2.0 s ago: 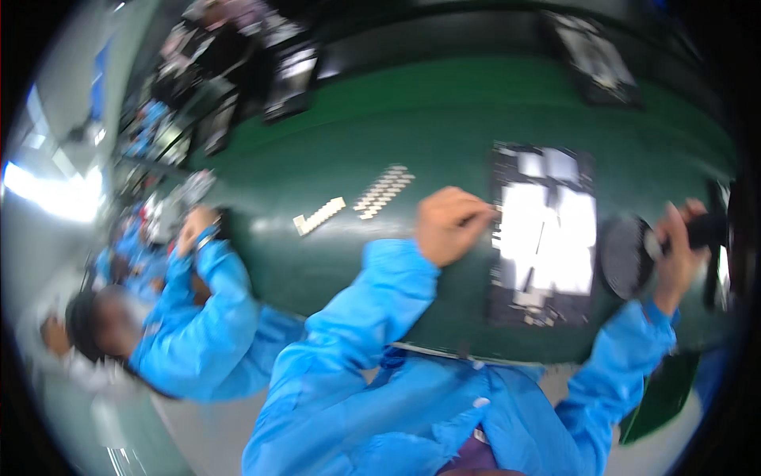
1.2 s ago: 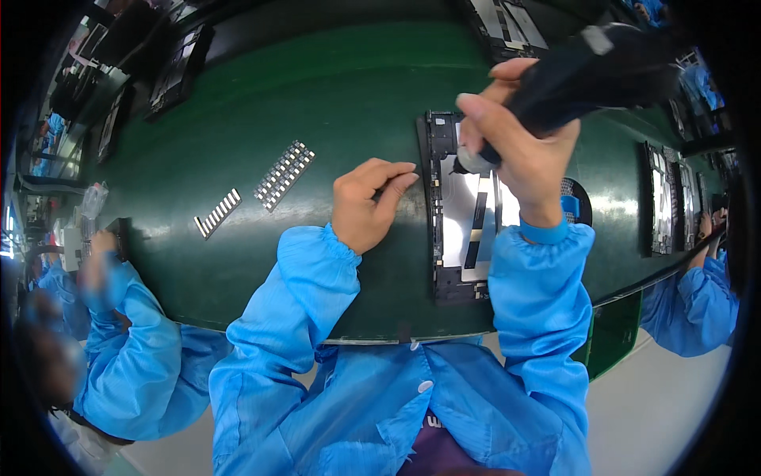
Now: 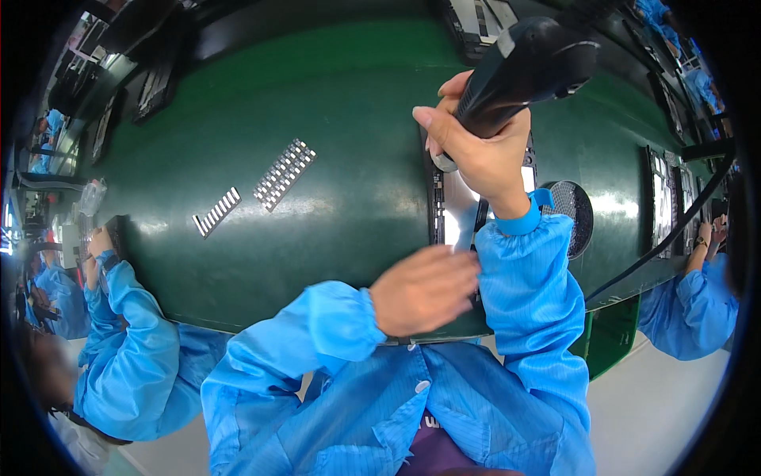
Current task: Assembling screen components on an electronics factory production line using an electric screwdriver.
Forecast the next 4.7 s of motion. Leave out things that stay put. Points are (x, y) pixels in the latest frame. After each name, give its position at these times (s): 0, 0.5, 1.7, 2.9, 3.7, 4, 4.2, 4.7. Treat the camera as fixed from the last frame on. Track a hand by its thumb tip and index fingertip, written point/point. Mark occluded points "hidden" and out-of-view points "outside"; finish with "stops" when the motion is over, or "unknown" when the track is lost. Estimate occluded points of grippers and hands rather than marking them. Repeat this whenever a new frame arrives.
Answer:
black electric screwdriver: (505, 81) (618, 195) (503, 181) (657, 202) (645, 164) (645, 161) (642, 151) (656, 188)
tablet screen assembly: (470, 212) (406, 120) (255, 37) stops
tablet screen assembly: (482, 24) (482, 24) outside (452, 194) (468, 192) (482, 196) (478, 202) (478, 202)
left hand: (459, 300)/(474, 275) (419, 210)/(418, 176) (411, 31)/(430, 1) (405, 298)/(376, 227) (427, 181)/(403, 121) (440, 183)/(438, 138) (421, 157)/(425, 132) (386, 166)/(387, 154)
right hand: (424, 115)/(447, 91) (533, 185)/(567, 161) (486, 204)/(503, 181) (619, 182)/(633, 171) (606, 146)/(618, 138) (603, 144)/(614, 138) (602, 140)/(613, 134) (614, 158)/(632, 151)

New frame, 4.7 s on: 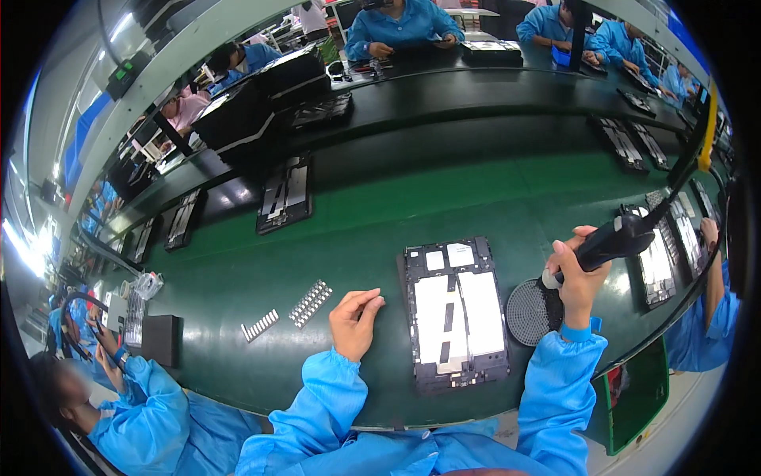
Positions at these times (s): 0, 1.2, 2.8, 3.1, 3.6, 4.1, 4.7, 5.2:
black electric screwdriver: (604, 246) (474, 230) (438, 230) (439, 233) (586, 244) (590, 235) (581, 232) (491, 236)
left hand: (378, 299)/(377, 290) (422, 293)/(419, 295) (422, 292)/(415, 293) (421, 293)/(415, 293) (421, 288)/(406, 290) (413, 293)/(397, 292) (413, 311)/(399, 305) (434, 353)/(430, 337)
right hand: (554, 243)/(572, 228) (420, 248)/(434, 222) (389, 259)/(400, 239) (387, 263)/(395, 241) (546, 240)/(562, 215) (548, 233)/(562, 223) (539, 234)/(552, 225) (436, 253)/(451, 214)

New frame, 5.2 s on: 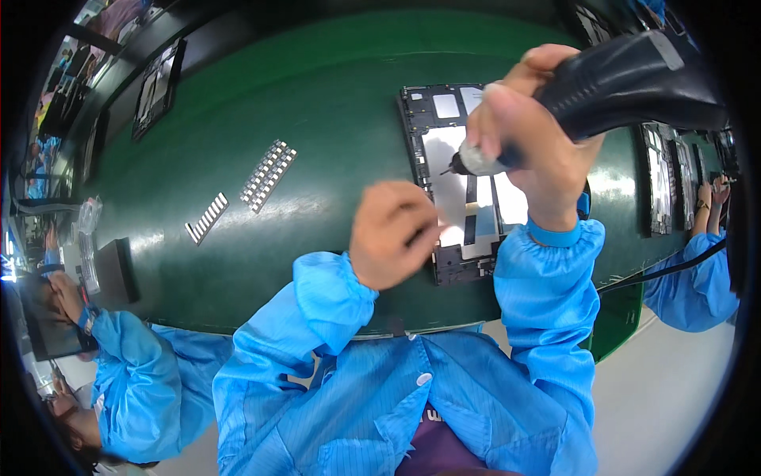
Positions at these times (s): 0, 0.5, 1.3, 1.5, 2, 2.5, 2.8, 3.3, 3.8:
black electric screwdriver: (594, 98) (522, 108) (508, 50) (504, 46) (474, 45) (675, 147) (664, 170) (651, 147) (646, 155)
tablet screen assembly: (466, 184) (466, 184) (466, 184) (466, 184) (466, 184) (477, 173) (428, 41) (301, 5) (301, 5)
left hand: (441, 237)/(439, 217) (415, 198)/(411, 190) (435, 219)/(414, 216) (434, 218)/(413, 216) (435, 225)/(414, 223) (471, 288)/(490, 270) (404, 106)/(410, 80) (543, 234)/(560, 155) (543, 223)/(556, 163)
right hand: (499, 96)/(523, 43) (428, 127)/(454, 69) (415, 71)/(433, 49) (415, 67)/(432, 47) (382, 91)/(403, 67) (648, 109)/(660, 93) (634, 146)/(645, 150) (640, 147)/(644, 134) (627, 148)/(632, 138)

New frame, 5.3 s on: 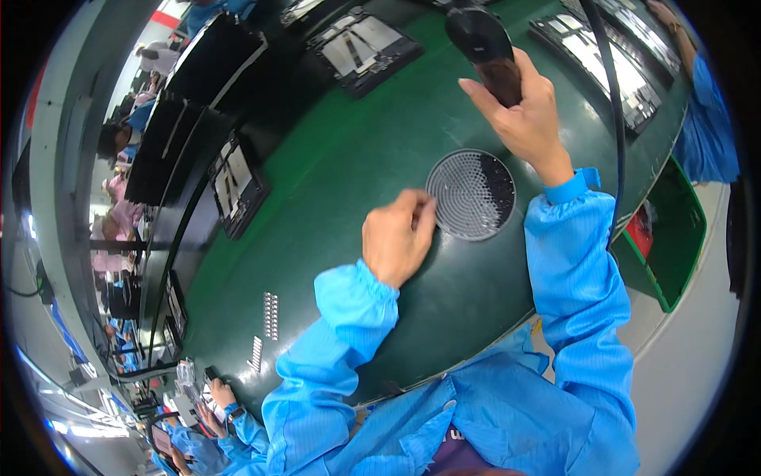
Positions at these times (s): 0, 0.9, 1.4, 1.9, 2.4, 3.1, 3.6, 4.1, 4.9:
black electric screwdriver: (490, 57) (505, 69) (500, 64) (513, 55) (476, 53) (507, 46) (562, 83) (523, 98) (505, 118)
tablet screen assembly: (363, 50) (363, 50) (363, 50) (363, 50) (334, 73) (350, 224) (375, 249) stops
round perforated screw tray: (470, 194) (492, 214) (497, 210) (510, 202) (484, 208) stops
wide strip of small metal parts: (271, 315) (271, 315) (271, 315) (271, 315) (271, 315) (271, 315) (271, 315) (285, 315) (290, 319)
left hand: (432, 203)/(423, 193) (474, 194)/(476, 182) (479, 187)/(479, 178) (523, 196)/(513, 179) (328, 122)/(329, 93) (386, 295)/(373, 263) (279, 331)/(261, 331) (289, 337)/(273, 333) (282, 330)/(276, 330)
right hand: (466, 83)/(487, 49) (476, 92)/(489, 68) (471, 86)/(489, 56) (475, 75)/(498, 49) (462, 80)/(484, 30) (481, 71)/(495, 54) (549, 73)/(537, 45) (447, 137)/(465, 74) (437, 155)/(454, 113)

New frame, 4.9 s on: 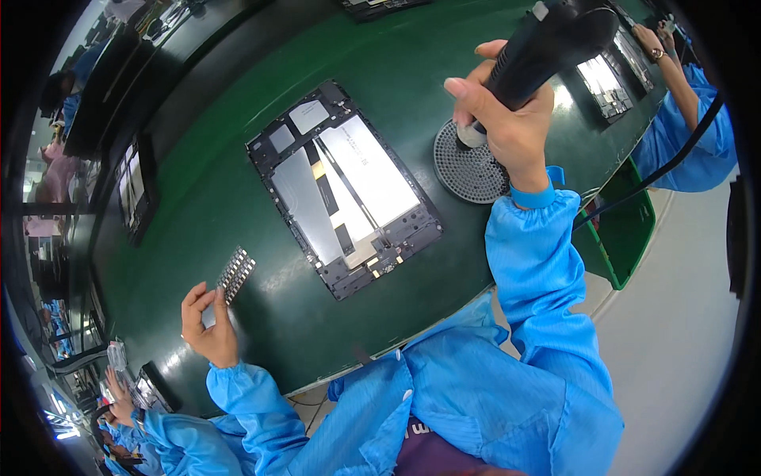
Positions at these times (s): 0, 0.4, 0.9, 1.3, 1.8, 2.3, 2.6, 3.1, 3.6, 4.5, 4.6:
black electric screwdriver: (529, 65) (525, 52) (513, 52) (517, 78) (239, 89) (229, 101) (231, 105) (240, 105) (548, 56) (520, 42) (513, 43)
tablet screen assembly: (344, 188) (344, 188) (344, 188) (344, 188) (344, 188) (344, 188) (344, 188) (344, 188) (361, 201) (382, 216) (382, 216)
left hand: (224, 291)/(217, 291) (349, 245)/(344, 244) (295, 246)/(291, 241) (292, 224)/(292, 218) (293, 183)/(292, 179) (300, 184)/(288, 175) (295, 185)/(287, 177) (302, 185)/(287, 171) (302, 210)/(271, 151) (294, 204)/(284, 169) (295, 205)/(284, 170)
right hand: (455, 83)/(476, 52) (448, 77)/(471, 47) (439, 81)/(460, 49) (451, 77)/(472, 23) (209, 155)/(204, 95) (212, 167)/(207, 127) (214, 168)/(210, 129) (215, 170)/(217, 134) (474, 66)/(494, 30) (446, 62)/(467, 41) (446, 62)/(467, 41)

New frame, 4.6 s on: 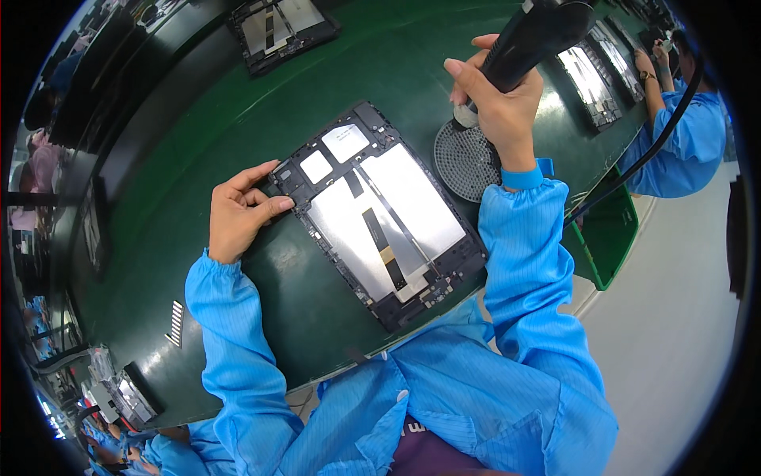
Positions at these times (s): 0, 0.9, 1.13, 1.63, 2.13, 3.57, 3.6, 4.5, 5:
black electric screwdriver: (520, 50) (366, 112) (277, 116) (272, 136) (282, 147) (287, 172) (281, 166) (482, 118) (395, 110)
tablet screen assembly: (377, 214) (380, 220) (377, 223) (382, 224) (371, 228) (377, 226) (376, 225) (313, 92) (256, 43)
left hand: (287, 201)/(276, 165) (303, 186)/(292, 158) (306, 189)/(293, 159) (307, 187)/(296, 157) (286, 181)/(291, 167) (301, 180)/(295, 155) (300, 180)/(294, 155) (336, 170)/(330, 138) (210, 88)/(205, 88)
right hand: (452, 64)/(473, 45) (298, 138)/(306, 57) (240, 183)/(239, 122) (244, 193)/(236, 135) (230, 192)/(252, 119) (244, 194)/(246, 121) (242, 201)/(244, 129) (409, 116)/(415, 77) (352, 152)/(360, 122)

